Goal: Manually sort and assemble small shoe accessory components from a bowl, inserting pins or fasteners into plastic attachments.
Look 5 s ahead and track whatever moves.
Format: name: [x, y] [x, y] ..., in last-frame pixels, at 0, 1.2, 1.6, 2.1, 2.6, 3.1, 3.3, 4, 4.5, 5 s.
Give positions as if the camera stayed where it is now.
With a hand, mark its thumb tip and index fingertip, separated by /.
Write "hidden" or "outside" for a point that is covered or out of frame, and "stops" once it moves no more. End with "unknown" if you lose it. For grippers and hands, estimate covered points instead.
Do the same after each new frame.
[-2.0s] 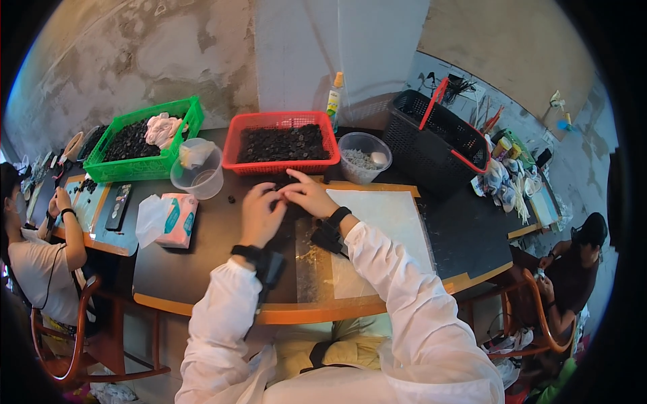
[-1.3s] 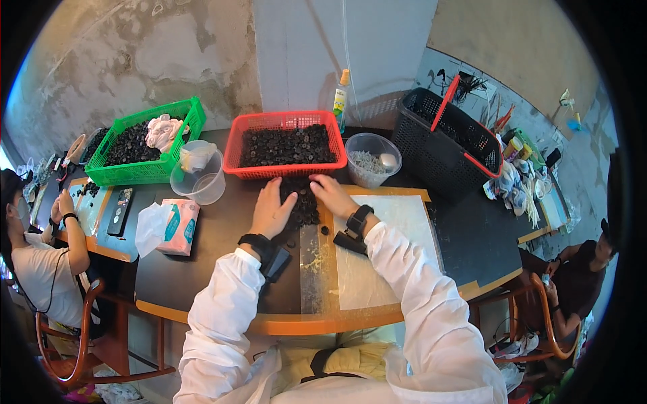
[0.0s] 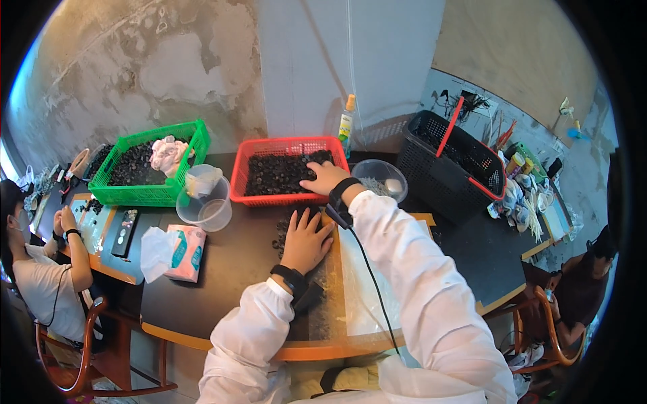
handful of black plastic caps: [283, 236] [269, 236] stops
handful of black plastic discs: hidden [303, 185] [302, 180] [311, 163] [346, 172] [348, 232] [341, 238] [351, 242] [353, 235] [349, 239]
left hand: [330, 239]/[334, 224] [302, 233]/[309, 216] [302, 230]/[309, 214] [299, 232]/[306, 214] [315, 224]/[319, 212] [304, 230]/[300, 214] [304, 230]/[300, 214] [330, 252]/[326, 225] [342, 245]/[330, 208] [365, 249]/[353, 216]
right hand: [302, 185]/[309, 164] [300, 196]/[304, 183] [300, 191]/[303, 180] [301, 167]/[308, 158] [326, 172]/[333, 165] [334, 229]/[338, 221] [330, 235]/[331, 221] [341, 247]/[334, 209] [365, 238]/[352, 207] [297, 178]/[298, 159]

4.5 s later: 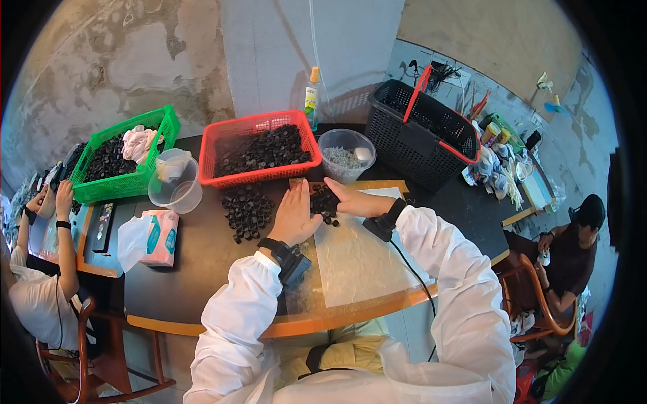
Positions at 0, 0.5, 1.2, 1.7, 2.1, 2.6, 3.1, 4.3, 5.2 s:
handful of black plastic discs: hidden hidden [255, 152] [304, 149] [317, 189] hidden hidden hidden hidden
left hand: [317, 217]/[303, 181] [340, 221]/[326, 188] [329, 225]/[324, 195] [287, 189]/[285, 175] [309, 197]/[298, 180] [456, 344]/[472, 325] outside/[517, 392] unknown
right hand: [340, 209]/[325, 180] [267, 153]/[269, 136] [248, 160]/[253, 151] [297, 158]/[300, 153] [311, 197]/[316, 185] [309, 208]/[306, 179] [331, 214]/[327, 187] [469, 289]/[468, 285] outside

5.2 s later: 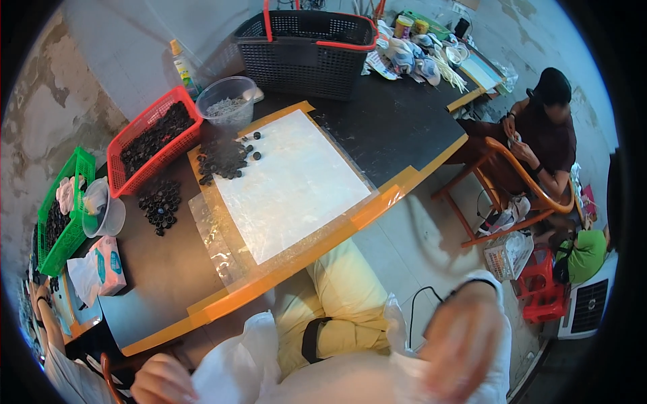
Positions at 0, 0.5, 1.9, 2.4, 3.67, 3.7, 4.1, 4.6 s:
handful of silver metal pins: hidden hidden [224, 114] [229, 109] [238, 75] [240, 74] [250, 168] [248, 188]
left hand: outside [194, 235]/[189, 209] [136, 229]/[141, 219] [136, 223]/[145, 220] [143, 225]/[155, 223] [144, 223]/[156, 222] [176, 218]/[181, 216] [249, 225]/[232, 210]
right hand: [489, 382]/outside [256, 161]/[248, 161] [220, 125]/[222, 111] [225, 117]/[226, 106] [230, 64]/[231, 75] [230, 62]/[231, 73] [231, 155]/[238, 169] [235, 215]/[233, 206]

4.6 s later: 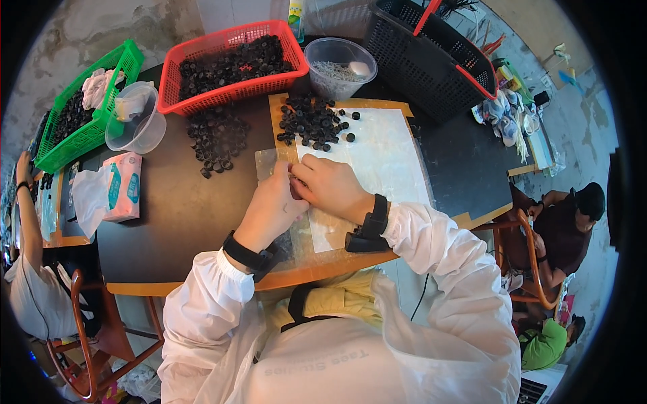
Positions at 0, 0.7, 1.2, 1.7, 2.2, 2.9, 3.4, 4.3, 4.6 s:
handful of black plastic caps: [217, 139] [217, 139] [217, 139] [217, 139] [231, 144] [230, 155] [229, 154] [234, 161] [236, 158]
handful of silver metal pins: [329, 162] [312, 188] stops
left hand: [311, 200]/[295, 176] [292, 226]/[287, 190] [319, 216]/[309, 148] [264, 177]/[269, 145] [239, 141]/[241, 112] [213, 141]/[209, 116] [212, 136]/[206, 111] [259, 138]/[263, 101] [250, 160]/[257, 126]
right hand: [297, 183]/[297, 172] [334, 198]/[314, 185] [327, 184]/[314, 159] [321, 183]/[307, 165] [318, 178]/[306, 164] [320, 180]/[306, 167] [320, 182]/[307, 170] [327, 177]/[314, 167] [325, 176]/[312, 167]

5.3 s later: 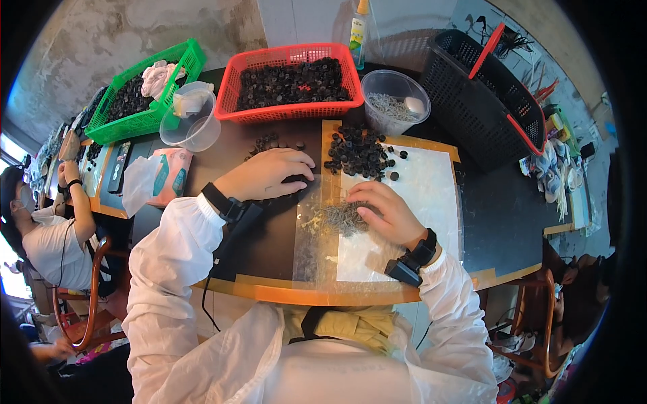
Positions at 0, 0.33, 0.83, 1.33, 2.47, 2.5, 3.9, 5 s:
single black plastic cap: hidden hidden hidden [310, 190] [325, 169] [328, 168] hidden hidden
single black plastic disc: hidden hidden hidden hidden hidden hidden [377, 175] [347, 201]
single silver metal pin: hidden hidden hidden hidden [367, 196] [367, 195] hidden [342, 196]
left hand: [302, 188]/[309, 179] [305, 200]/[311, 185] [310, 207]/[309, 188] [312, 198]/[313, 182] [316, 171]/[325, 165] [321, 169]/[330, 162] [322, 176]/[322, 176] [336, 198]/[336, 192]
right hand: [361, 212]/[352, 201] [374, 191]/[367, 183] [376, 209]/[376, 203] [374, 208]/[375, 205] [373, 201]/[372, 194] [374, 201]/[373, 194] [369, 179]/[372, 166] [346, 210]/[347, 196]

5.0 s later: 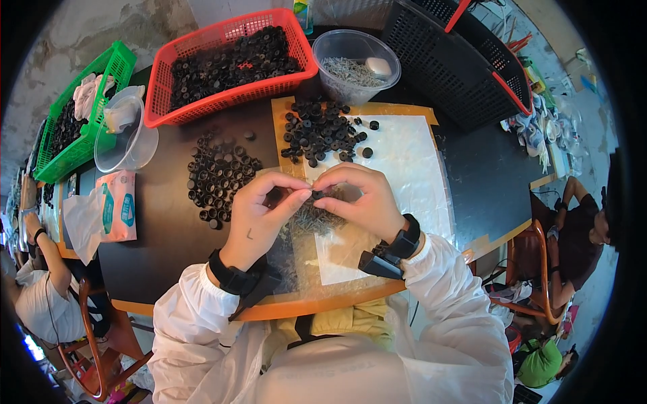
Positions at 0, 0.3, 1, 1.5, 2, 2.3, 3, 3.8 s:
single black plastic disc: [317, 195] [319, 194] [319, 192] [320, 197] [317, 197] [318, 195] [320, 197] [329, 187]
left hand: [304, 195]/[303, 188] [307, 200]/[308, 192] [306, 200]/[306, 193] [308, 202]/[308, 195] [308, 206]/[307, 196] [306, 202]/[304, 190] [311, 203]/[308, 187] [295, 190]/[293, 171]
right hand: [318, 206]/[316, 189] [318, 205]/[319, 185] [322, 201]/[318, 185] [322, 204]/[320, 191] [317, 207]/[316, 191] [318, 205]/[320, 188] [318, 208]/[324, 192] [327, 198]/[333, 179]

